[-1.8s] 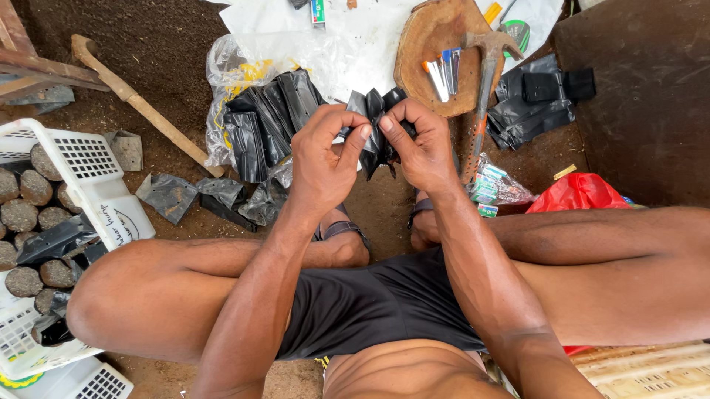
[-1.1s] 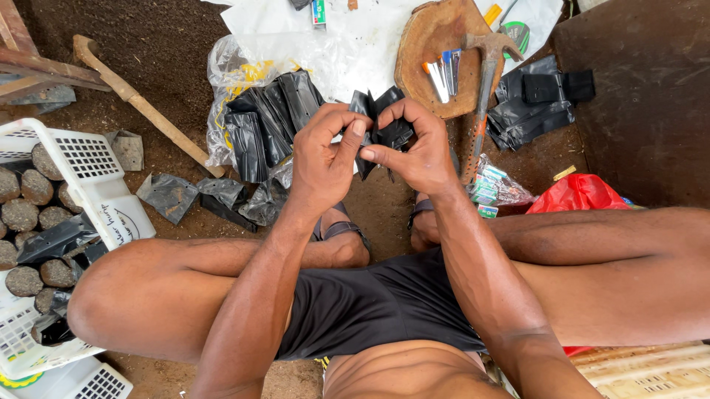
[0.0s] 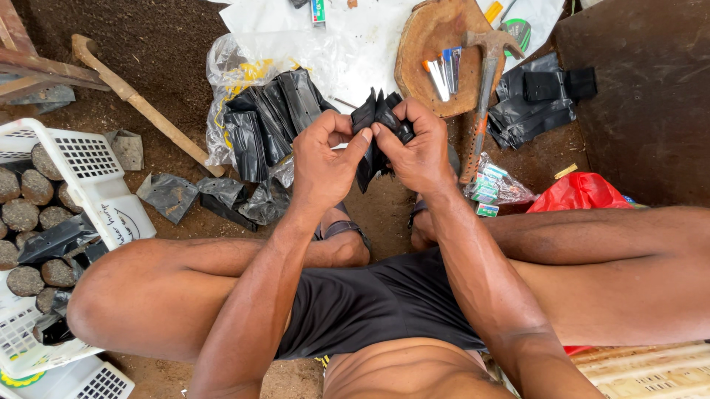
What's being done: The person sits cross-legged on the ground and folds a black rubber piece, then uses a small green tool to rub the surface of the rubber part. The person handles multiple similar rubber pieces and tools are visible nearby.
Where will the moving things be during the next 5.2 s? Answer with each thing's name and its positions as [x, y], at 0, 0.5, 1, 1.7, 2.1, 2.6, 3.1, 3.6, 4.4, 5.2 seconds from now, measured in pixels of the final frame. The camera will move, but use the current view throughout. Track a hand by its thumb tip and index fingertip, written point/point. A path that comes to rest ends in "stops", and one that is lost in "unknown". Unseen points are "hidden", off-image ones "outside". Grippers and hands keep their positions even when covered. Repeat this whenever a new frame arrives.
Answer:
left hand: [367, 131]/[358, 134] [366, 131]/[353, 136] [360, 126]/[351, 118] [358, 126]/[357, 116] [358, 122]/[361, 119] [362, 125]/[363, 136] [362, 124]/[362, 138] [356, 123]/[364, 122] [363, 130]/[372, 126] [363, 124]/[370, 123]
right hand: [375, 125]/[393, 131] [377, 120]/[394, 124] [366, 142]/[381, 126] [368, 139]/[385, 126] [373, 125]/[385, 121] [367, 130]/[383, 127] [372, 129]/[388, 134] [382, 120]/[379, 111] [375, 131]/[386, 121] [381, 123]/[387, 122]

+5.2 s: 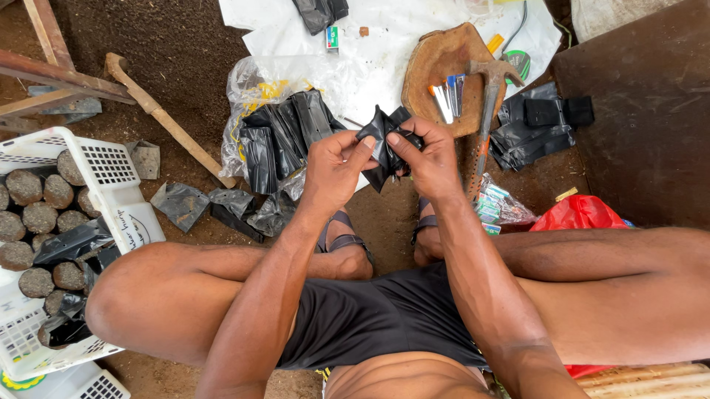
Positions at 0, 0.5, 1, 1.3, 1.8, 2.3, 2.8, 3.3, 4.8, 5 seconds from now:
left hand: [374, 139]/[380, 138] [379, 146]/[381, 146] [369, 143]/[378, 141] [369, 145]/[379, 142] [369, 141]/[373, 143] [371, 142]/[375, 143] [369, 143]/[377, 144] [368, 138]/[373, 143] [368, 142]/[368, 157] [380, 143]/[380, 150]
right hand: [391, 139]/[396, 138] [390, 141]/[398, 148] [383, 146]/[391, 141] [390, 136]/[394, 133] [376, 149]/[386, 138] [372, 166]/[391, 146] [386, 141]/[396, 146] [382, 144]/[393, 147] [383, 140]/[392, 140] [386, 139]/[396, 140]

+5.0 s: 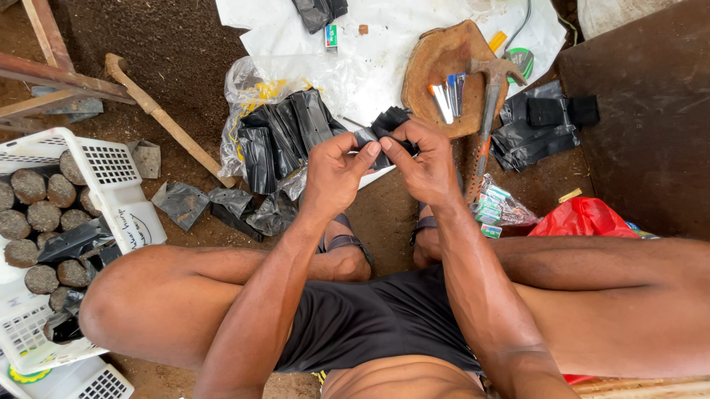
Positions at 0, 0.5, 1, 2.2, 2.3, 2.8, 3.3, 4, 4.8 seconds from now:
bundle of folded black plastic bags: [385, 135] [395, 124] [400, 122] [399, 131] [397, 136] [392, 155] [392, 161] [399, 133] [397, 137]
left hand: [378, 146]/[378, 153] [379, 128]/[387, 131] [383, 118]/[388, 131] [395, 135]/[385, 139] [394, 140]/[382, 141] [389, 152]/[381, 147] [390, 156]/[386, 149] [384, 138]/[388, 134] [381, 142]/[390, 139]
right hand: [383, 142]/[394, 143] [395, 137]/[406, 132] [398, 131]/[402, 121] [398, 138]/[407, 132] [396, 143]/[406, 137] [401, 149]/[406, 151] [403, 149]/[409, 152] [410, 140]/[409, 115] [400, 132]/[403, 129]

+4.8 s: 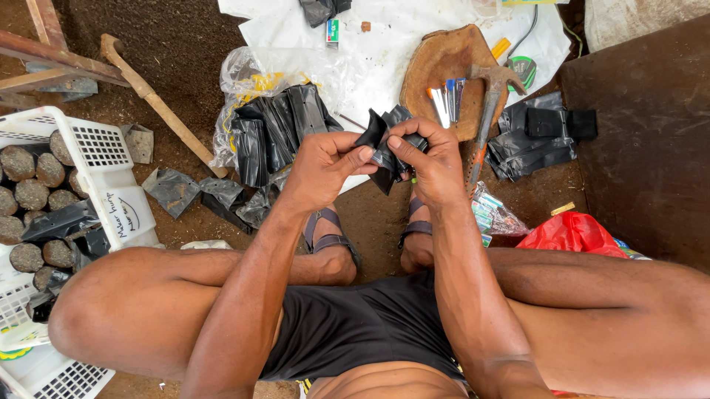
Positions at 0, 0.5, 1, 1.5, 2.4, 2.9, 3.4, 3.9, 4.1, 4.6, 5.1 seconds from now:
left hand: [370, 150]/[380, 146] [369, 147]/[378, 145] [376, 148]/[365, 152] [372, 149]/[362, 152] [358, 141]/[364, 125] [360, 141]/[366, 138] [370, 147]/[365, 148] [369, 155]/[355, 158] [368, 158]/[355, 159] [361, 142]/[355, 145] [359, 141]/[354, 146]
right hand: [390, 140]/[393, 137] [380, 146]/[387, 146] [380, 141]/[389, 147] [382, 138]/[384, 138] [383, 142]/[385, 135] [358, 170]/[379, 138] [372, 151]/[383, 146] [379, 149]/[386, 152] [379, 145]/[387, 150] [372, 159]/[370, 136] [376, 155]/[381, 154]

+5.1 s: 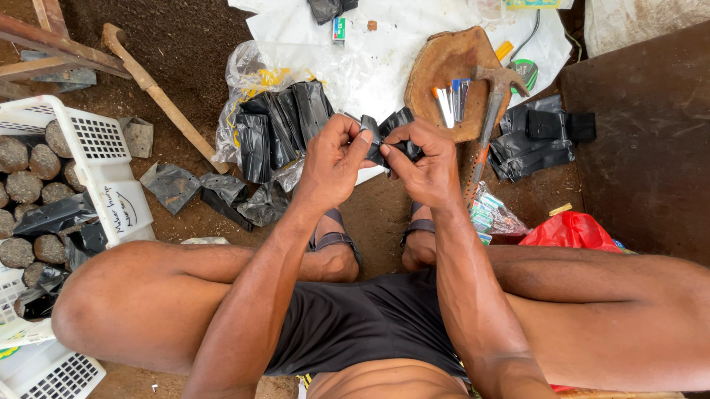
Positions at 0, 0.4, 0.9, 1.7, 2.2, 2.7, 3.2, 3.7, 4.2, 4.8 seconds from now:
left hand: [368, 136]/[362, 141] [384, 150]/[373, 140] [378, 152]/[373, 145] [378, 152]/[380, 143] [378, 152]/[379, 149] [376, 152]/[376, 148] [382, 150]/[376, 150] [378, 151]/[368, 158] [372, 146]/[369, 157] [368, 140]/[377, 147]
right hand: [384, 150]/[390, 148] [390, 144]/[397, 144] [394, 142]/[402, 144] [386, 145]/[394, 142] [375, 169]/[395, 145] [386, 157]/[390, 144] [387, 148]/[395, 146] [390, 141]/[398, 142] [386, 139]/[398, 142] [377, 156]/[395, 140]

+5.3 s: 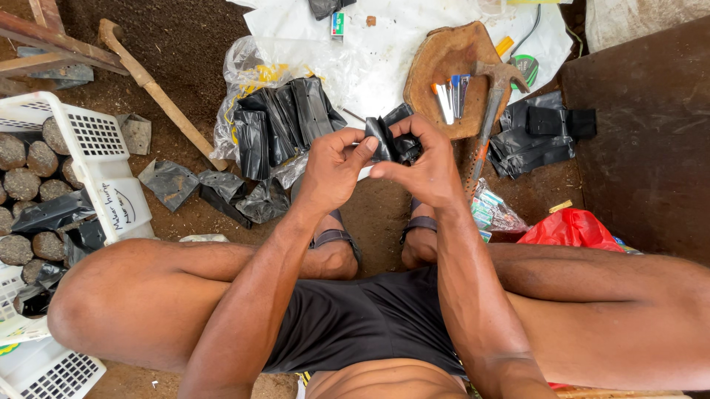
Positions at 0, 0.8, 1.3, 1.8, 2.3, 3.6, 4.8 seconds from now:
left hand: [373, 143]/[377, 147] [384, 148]/[380, 143] [371, 137]/[366, 149] [370, 136]/[371, 151] [373, 141]/[377, 157] [377, 144]/[370, 156] [372, 137]/[363, 159]
right hand: [374, 169]/[393, 145] [390, 133]/[399, 139] [380, 156]/[380, 132] [394, 140]/[397, 138] [382, 147]/[394, 143] [385, 140]/[399, 150] [391, 155]/[389, 144]

